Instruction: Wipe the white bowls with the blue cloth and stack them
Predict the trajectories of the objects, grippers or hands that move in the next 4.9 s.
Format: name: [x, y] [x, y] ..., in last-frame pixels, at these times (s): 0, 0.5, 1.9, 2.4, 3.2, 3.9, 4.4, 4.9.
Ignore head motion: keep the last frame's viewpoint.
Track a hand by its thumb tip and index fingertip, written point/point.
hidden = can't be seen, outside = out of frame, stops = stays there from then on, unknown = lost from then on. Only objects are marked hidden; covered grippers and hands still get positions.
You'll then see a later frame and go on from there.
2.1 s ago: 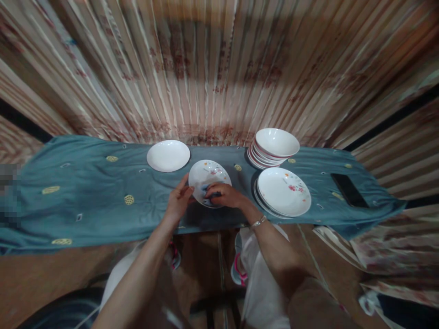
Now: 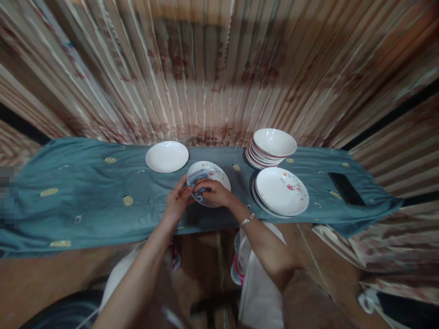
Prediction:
blue cloth: [199, 186] [208, 196] [217, 171] [204, 170] [200, 190] [214, 196] [219, 184] [219, 171]
right hand: [202, 194]/[193, 194] [212, 202]/[209, 207] [217, 179]/[211, 177] [201, 179]/[194, 172] [202, 198]/[198, 200] [218, 201]/[216, 205] [222, 188]/[219, 193] [221, 180]/[216, 181]

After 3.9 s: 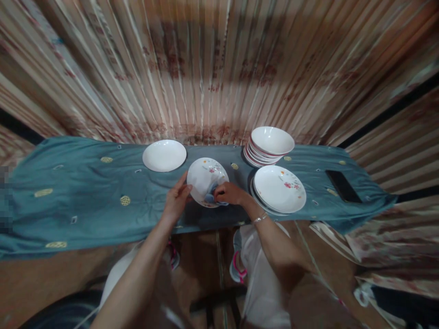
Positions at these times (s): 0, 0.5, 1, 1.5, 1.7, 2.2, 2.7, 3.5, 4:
blue cloth: [213, 195] [217, 183] [217, 170] [212, 169] [207, 169] [198, 180] [207, 188] [201, 194] [206, 177]
right hand: [217, 200]/[215, 204] [220, 187]/[218, 191] [219, 179]/[214, 180] [209, 179]/[204, 173] [205, 180]/[199, 174] [199, 190]/[191, 190] [205, 191]/[202, 195] [203, 193]/[198, 197] [208, 179]/[200, 179]

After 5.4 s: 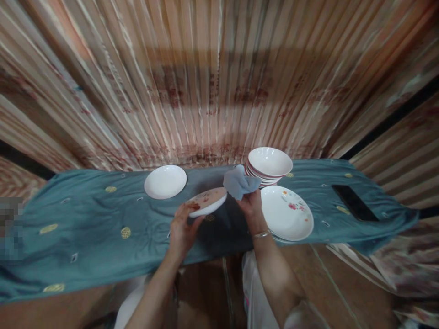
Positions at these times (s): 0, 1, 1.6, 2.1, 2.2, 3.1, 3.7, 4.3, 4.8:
white bowl with floral print: [206, 202] [196, 204] [194, 202] stops
blue cloth: [240, 183] [196, 189] [217, 187] [218, 191] [220, 191] [209, 183] [203, 189] [192, 202] [195, 209]
left hand: [202, 214]/[199, 212] [182, 203]/[185, 205] [173, 202]/[177, 203] stops
right hand: [244, 178]/[244, 180] [200, 200]/[194, 184] [218, 191]/[216, 182] [221, 188]/[216, 186] [223, 187]/[217, 186] [208, 190]/[211, 177] [188, 206]/[199, 183] [181, 227]/[188, 198] [187, 240]/[191, 209]

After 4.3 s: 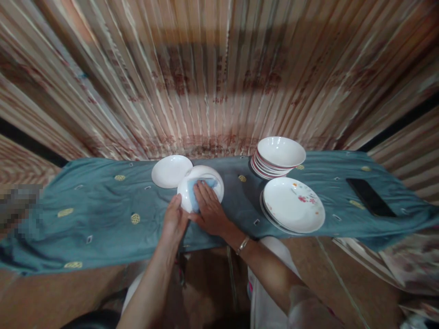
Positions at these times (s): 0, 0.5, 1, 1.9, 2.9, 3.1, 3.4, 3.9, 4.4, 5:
blue cloth: [198, 191] [201, 199] [214, 196] [211, 186] [210, 183] [212, 184] [213, 188] [212, 196] [205, 202] [199, 195]
right hand: [187, 216]/[194, 187] [193, 228]/[196, 199] [202, 219]/[210, 194] [196, 205]/[204, 180] [208, 191]/[211, 172] [212, 193]/[216, 175] [211, 200]/[218, 182] [205, 216]/[215, 193] [194, 229]/[202, 203] [191, 216]/[187, 198]

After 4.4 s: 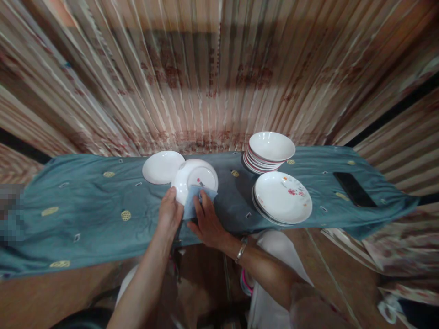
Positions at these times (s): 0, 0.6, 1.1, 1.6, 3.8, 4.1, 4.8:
white bowl with floral print: [195, 184] [199, 182] [203, 181] [200, 182] [206, 182] [208, 181] [198, 186]
blue cloth: [197, 197] [191, 191] [188, 180] [198, 170] [230, 173] [229, 169] [214, 173]
left hand: [177, 184]/[178, 186] [180, 185]/[180, 187] [178, 183]/[183, 181] [184, 184]/[184, 184] [188, 192]/[186, 195] [186, 190]/[188, 189] [175, 183]/[179, 185]
right hand: [187, 224]/[194, 199] [182, 211]/[178, 193] [182, 192]/[178, 177] [196, 175]/[194, 162] [231, 165]/[229, 173] [231, 164]/[226, 166] [217, 167]/[211, 162]

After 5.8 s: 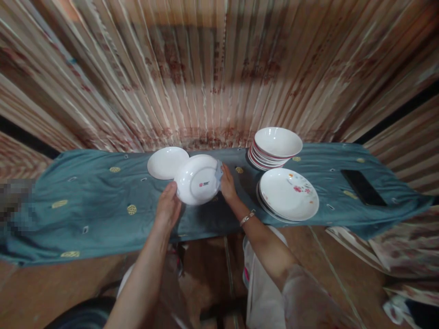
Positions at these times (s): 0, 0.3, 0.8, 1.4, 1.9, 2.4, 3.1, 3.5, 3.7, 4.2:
white bowl with floral print: [198, 180] [197, 183] [198, 187] stops
blue cloth: [219, 173] [217, 175] [216, 181] [213, 192] [203, 201] [191, 193] [195, 181] [204, 177] [206, 179] [211, 189]
left hand: [178, 181]/[178, 184] [178, 182]/[177, 185] [178, 184]/[179, 179] [178, 185]/[182, 177] [178, 184]/[184, 176] [183, 182]/[183, 183] [187, 183]/[187, 182] stops
right hand: [222, 167]/[217, 163] [220, 171]/[217, 166] [218, 181]/[218, 173] [212, 202]/[216, 184] [202, 214]/[204, 192] [193, 209]/[185, 193] [195, 188]/[195, 169] [201, 183]/[202, 167] [207, 186]/[207, 171] [209, 198]/[207, 182]

